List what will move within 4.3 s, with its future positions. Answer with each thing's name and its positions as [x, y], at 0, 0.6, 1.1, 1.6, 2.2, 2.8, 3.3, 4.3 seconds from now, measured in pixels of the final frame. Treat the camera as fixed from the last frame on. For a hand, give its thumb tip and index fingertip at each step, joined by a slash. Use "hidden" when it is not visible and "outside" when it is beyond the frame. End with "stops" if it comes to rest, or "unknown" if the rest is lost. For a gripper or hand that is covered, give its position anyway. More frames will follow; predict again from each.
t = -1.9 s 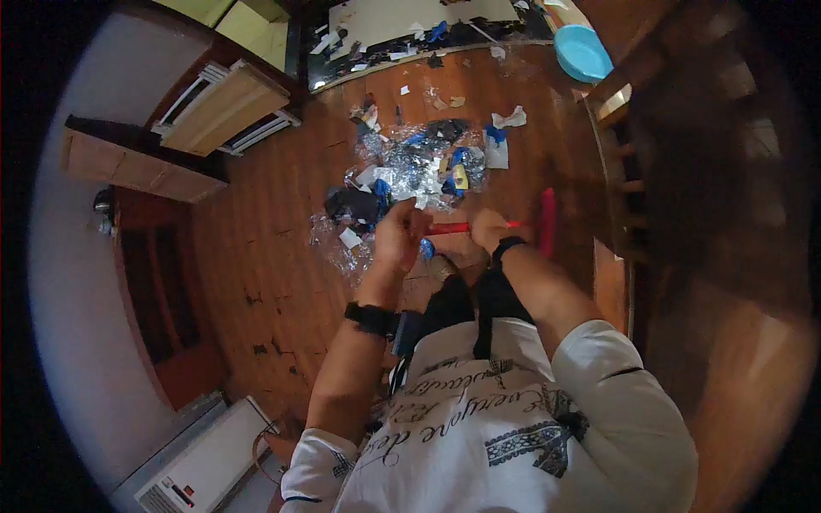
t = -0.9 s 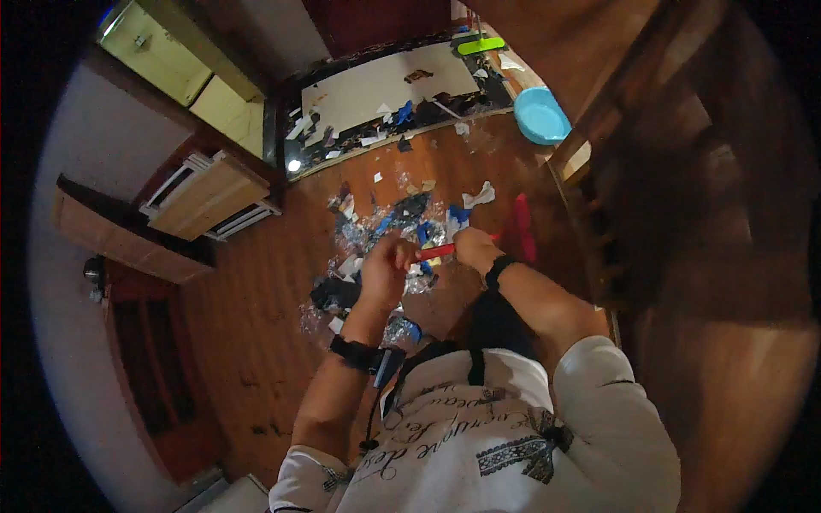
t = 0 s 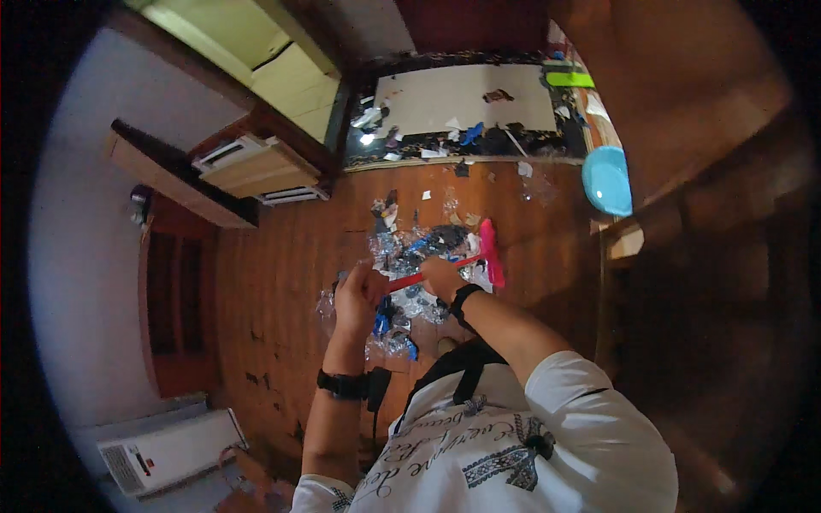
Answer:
pink broom with red handle: [467, 262] [507, 302] [455, 325] [402, 350] [440, 388] [380, 388] [351, 390] [359, 385]
pile of plastic wrappers and paper scraps: [410, 263] [391, 274] [391, 274] [357, 304] [334, 372] [290, 365] [277, 379] [304, 393]
left hand: [366, 263]/[363, 295] [400, 290]/[396, 320] [358, 316]/[356, 343] [327, 360]/[335, 389] [393, 381]/[404, 392] [321, 372]/[324, 368] [308, 382]/[316, 395] [283, 365]/[293, 386]
right hand: [427, 278]/[428, 277] [470, 305]/[471, 306] [428, 323]/[431, 322] [395, 343]/[397, 339] [439, 379]/[432, 362] [375, 350]/[372, 343] [379, 354]/[379, 344] [346, 348]/[350, 343]

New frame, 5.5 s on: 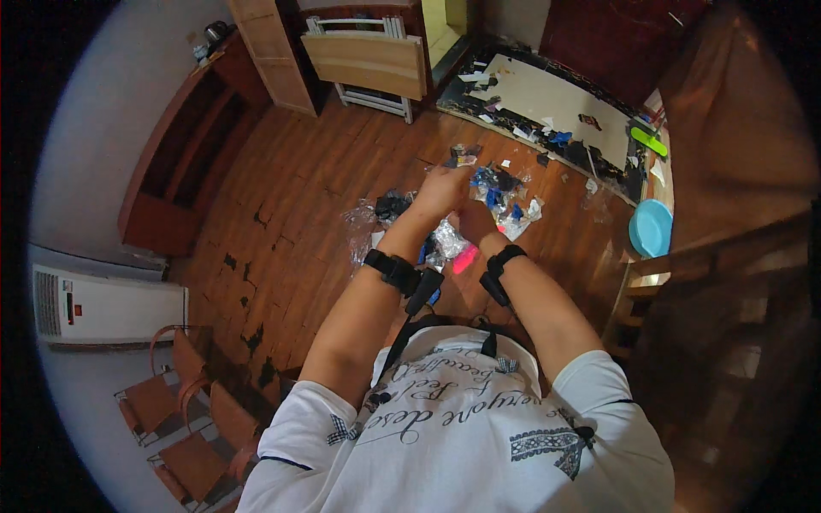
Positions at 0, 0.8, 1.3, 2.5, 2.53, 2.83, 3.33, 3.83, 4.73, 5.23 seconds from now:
pink broom with red handle: [464, 258] [426, 309] [372, 285] [276, 288] [277, 285] [309, 251] [369, 199] [401, 184] [305, 219] [346, 206]
pile of plastic wrappers and paper scraps: [448, 231] [439, 237] [383, 226] [331, 217] [331, 217] [369, 182] [422, 142] [434, 133] [366, 155] [409, 151]
left hand: [473, 169]/[460, 200] [394, 218]/[394, 258] [353, 208]/[345, 237] [264, 228]/[264, 254] [266, 227]/[266, 252] [300, 191]/[298, 213] [379, 126]/[371, 149] [369, 102]/[369, 127] [312, 154]/[307, 175] [373, 128]/[364, 154]
right hand: [452, 218]/[456, 216] [405, 284]/[410, 280] [368, 258]/[374, 254] [284, 272]/[284, 263] [284, 269]/[283, 258] [311, 239]/[314, 230] [374, 187]/[378, 183] [376, 161]/[378, 160] [316, 206]/[320, 198] [362, 190]/[366, 185]

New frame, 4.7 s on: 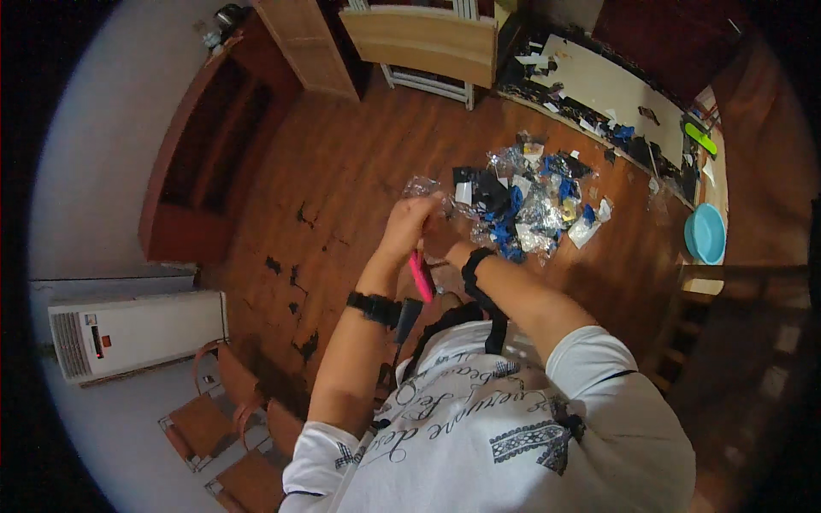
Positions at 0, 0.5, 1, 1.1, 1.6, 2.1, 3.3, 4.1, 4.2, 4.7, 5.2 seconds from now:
pink broom with red handle: [421, 264] [476, 249] [540, 212] [541, 210] [513, 177] [370, 168] [488, 162] [492, 204] [509, 231] [558, 264] [542, 229]
pile of plastic wrappers and paper scraps: [526, 203] [569, 198] [607, 182] [606, 180] [585, 154] [484, 135] [560, 177] [553, 195] stops
left hand: [446, 191]/[438, 220] [535, 168]/[521, 200] [579, 135]/[569, 166] [575, 129]/[567, 161] [472, 64]/[465, 102] [378, 95]/[369, 123] [499, 72]/[493, 96] [492, 114]/[492, 138] [525, 149]/[523, 172] [587, 213]/[582, 237] [525, 108]/[525, 123]
right hand: [418, 235]/[419, 224] [475, 216]/[476, 208] [528, 192]/[525, 184] [528, 187]/[526, 181] [458, 148]/[457, 143] [374, 153]/[372, 145] [486, 141]/[493, 137] [484, 218]/[493, 210] [500, 239]/[507, 234] [541, 264]/[546, 262] [519, 187]/[520, 189]

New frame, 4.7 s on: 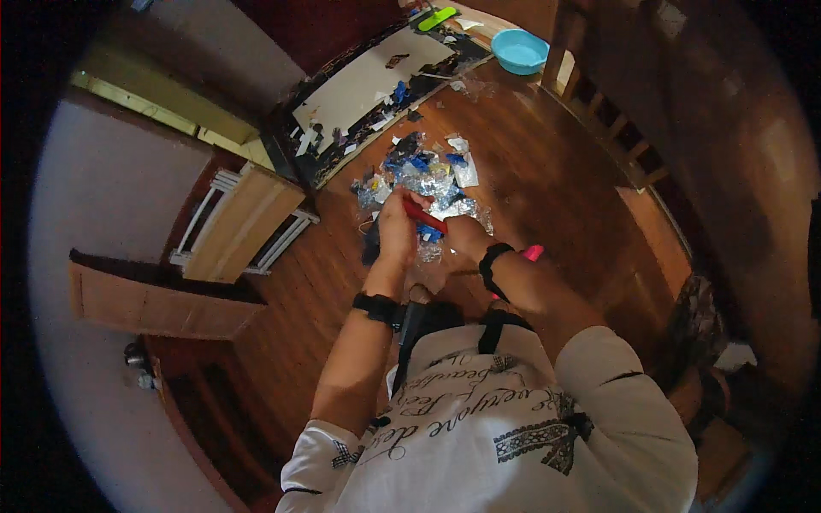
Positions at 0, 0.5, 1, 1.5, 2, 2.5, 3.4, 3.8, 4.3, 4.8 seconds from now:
pink broom with red handle: [444, 228] [414, 226] [359, 190] [357, 219] [392, 234] [344, 219] [318, 274] [326, 283] [279, 178] [283, 217]
pile of plastic wrappers and paper scraps: [423, 187] [413, 190] [402, 179] [400, 183] [400, 183] [363, 167] [349, 187] [349, 187] [344, 159] [367, 178]
left hand: [395, 187]/[415, 201] [304, 194]/[315, 202] [254, 172]/[266, 183] [302, 184]/[305, 205] [351, 207]/[345, 222] [270, 178]/[266, 191] [295, 233]/[283, 250] [290, 212]/[277, 227] [242, 126]/[232, 144] [243, 145]/[230, 163]
right hand: [447, 240]/[449, 234] [377, 227]/[380, 227] [327, 201]/[330, 200] [372, 231]/[375, 228] [402, 247]/[409, 249] [320, 217]/[328, 216] [338, 279]/[348, 280] [330, 256]/[339, 258] [284, 173]/[287, 175] [284, 200]/[288, 201]

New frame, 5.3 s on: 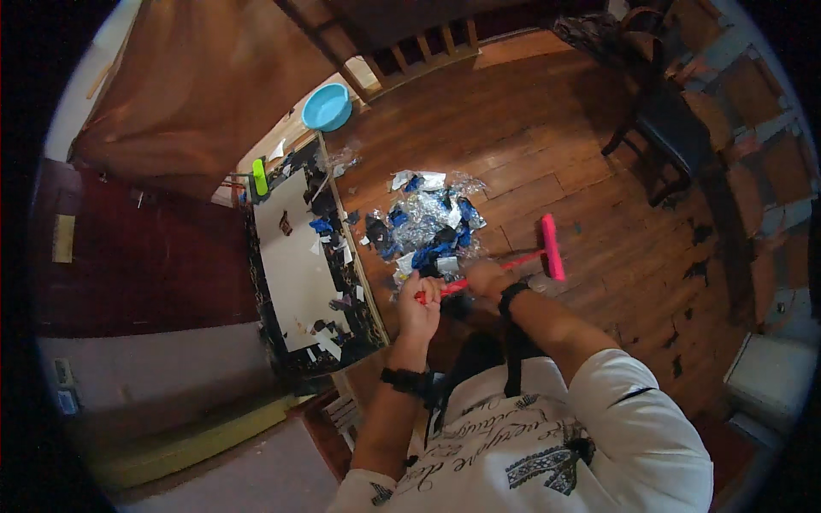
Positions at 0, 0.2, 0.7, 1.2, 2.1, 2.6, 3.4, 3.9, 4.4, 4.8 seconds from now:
pink broom with red handle: [508, 264] [468, 262] [389, 282] [406, 224] [417, 182] [384, 208] [453, 149] [393, 188] [378, 208] [428, 205]
pile of plastic wrappers and paper scraps: [428, 224] [428, 224] [395, 234] [393, 214] [394, 170] [373, 182] [383, 151] [367, 167] [353, 178] [358, 193]
left hand: [411, 273]/[421, 301] [364, 279]/[377, 305] [289, 316]/[303, 339] [299, 263]/[314, 287] [329, 219]/[343, 233] [291, 257]/[309, 274] [369, 171]/[386, 187] [316, 232]/[333, 245] [286, 273]/[311, 290] [338, 248]/[357, 264]
right hand: [471, 284]/[473, 281] [434, 285]/[436, 283] [364, 307]/[368, 307] [381, 255]/[386, 254] [394, 221]/[395, 224] [366, 259]/[370, 259] [433, 189]/[436, 191] [379, 230]/[381, 229] [370, 258]/[371, 257] [414, 242]/[418, 242]

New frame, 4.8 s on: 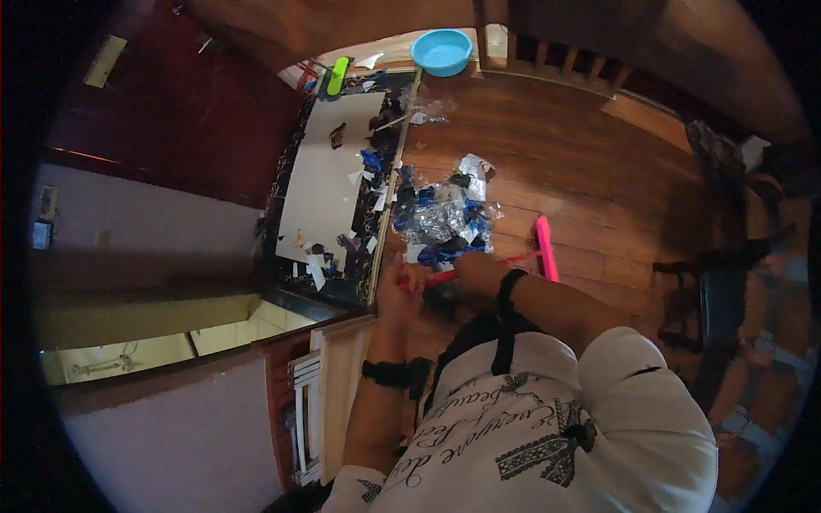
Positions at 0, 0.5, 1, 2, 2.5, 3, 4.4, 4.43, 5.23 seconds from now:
pink broom with red handle: [500, 263] [456, 264] [428, 251] [516, 126] [481, 138] [447, 153] [426, 157] [425, 155] [457, 70]
pile of plastic wrappers and paper scraps: [444, 214] [432, 222] [424, 218] [461, 175] [453, 174] [435, 163] [415, 171] [413, 170] [439, 113]
left hand: [392, 258]/[403, 288] [352, 258]/[360, 287] [316, 243]/[324, 274] [429, 111]/[437, 135] [391, 130]/[400, 155] [349, 163]/[363, 193] [329, 154]/[338, 178] [326, 154]/[336, 177] [373, 61]/[391, 75]
right hand: [463, 278]/[466, 278] [418, 275]/[420, 274] [384, 265]/[384, 262] [477, 154]/[478, 156] [440, 175]/[441, 175] [408, 200]/[410, 199] [388, 197]/[392, 197] [386, 196]/[390, 196] [429, 116]/[429, 116]

